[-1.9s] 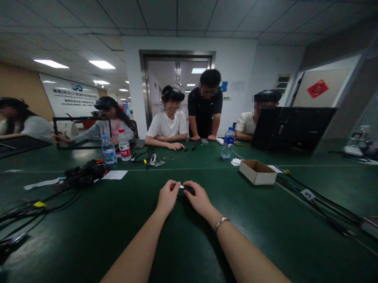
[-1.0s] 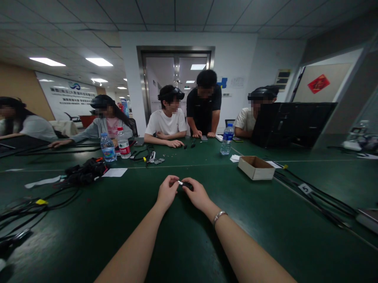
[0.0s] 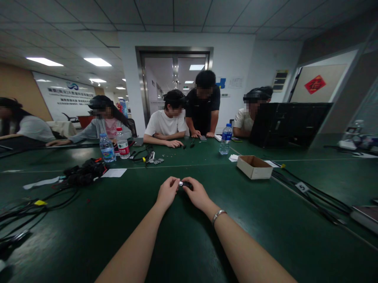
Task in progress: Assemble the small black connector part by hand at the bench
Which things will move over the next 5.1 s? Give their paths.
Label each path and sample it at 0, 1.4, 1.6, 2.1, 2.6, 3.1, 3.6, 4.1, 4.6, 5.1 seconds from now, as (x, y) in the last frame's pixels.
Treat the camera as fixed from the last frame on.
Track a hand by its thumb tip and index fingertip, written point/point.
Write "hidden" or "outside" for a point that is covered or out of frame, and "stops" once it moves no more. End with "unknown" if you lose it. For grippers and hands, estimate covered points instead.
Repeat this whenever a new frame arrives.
right hand: (184, 187)/(181, 182) (191, 186)/(188, 181) (191, 186)/(188, 180) (190, 186)/(187, 180) (190, 186)/(188, 180) (191, 186)/(188, 180) (191, 186)/(188, 180) (190, 186)/(188, 180) (196, 176)/(207, 166) (189, 187)/(187, 181)

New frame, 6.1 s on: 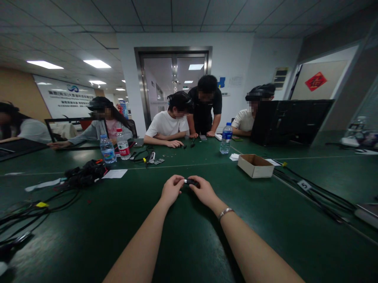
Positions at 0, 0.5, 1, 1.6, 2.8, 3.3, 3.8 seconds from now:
left hand: (184, 180)/(183, 180) (185, 181)/(182, 175) (184, 182)/(184, 180) (185, 181)/(185, 182) (184, 183)/(184, 179) (183, 177)/(183, 189) (184, 183)/(184, 181)

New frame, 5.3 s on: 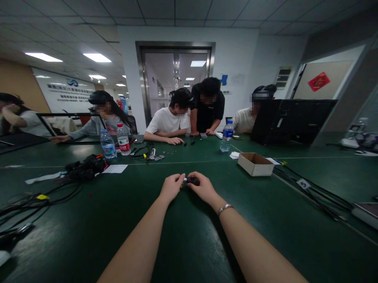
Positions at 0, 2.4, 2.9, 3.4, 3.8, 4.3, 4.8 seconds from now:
small black connector housing: (193, 181) hidden hidden hidden (187, 199) (187, 189) (191, 185)
small silver metal insert: (185, 179) hidden hidden hidden (176, 185) (182, 181) (181, 180)

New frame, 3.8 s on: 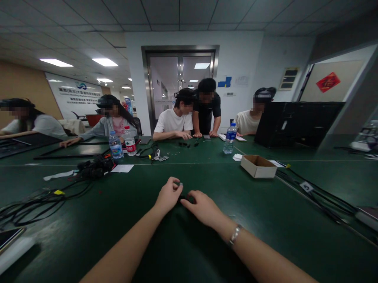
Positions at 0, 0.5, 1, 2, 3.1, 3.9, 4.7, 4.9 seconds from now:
small black connector housing: (190, 198) (190, 189) (194, 186) stops
small silver metal insert: (180, 185) (185, 182) (184, 181) (188, 181) stops
left hand: (180, 186)/(179, 184) (186, 182)/(185, 180) (187, 181)/(184, 179) (189, 181)/(188, 180) (187, 178)/(186, 182) (187, 179)/(186, 180) (188, 182)/(187, 177) (188, 183)/(187, 178)
right hand: (185, 201)/(188, 200) (187, 192)/(188, 193) (193, 190)/(191, 184) (194, 188)/(191, 182) stops

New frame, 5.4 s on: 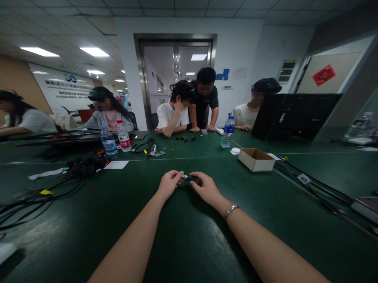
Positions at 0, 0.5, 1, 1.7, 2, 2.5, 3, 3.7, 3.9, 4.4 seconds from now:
left hand: (183, 172)/(183, 177) (185, 177)/(184, 175) (186, 175)/(185, 176) (185, 176)/(185, 176) (184, 178)/(185, 172) (185, 177)/(185, 175) (185, 174)/(185, 178) (186, 181)/(185, 177) (186, 178)/(185, 176) (181, 169)/(183, 176)

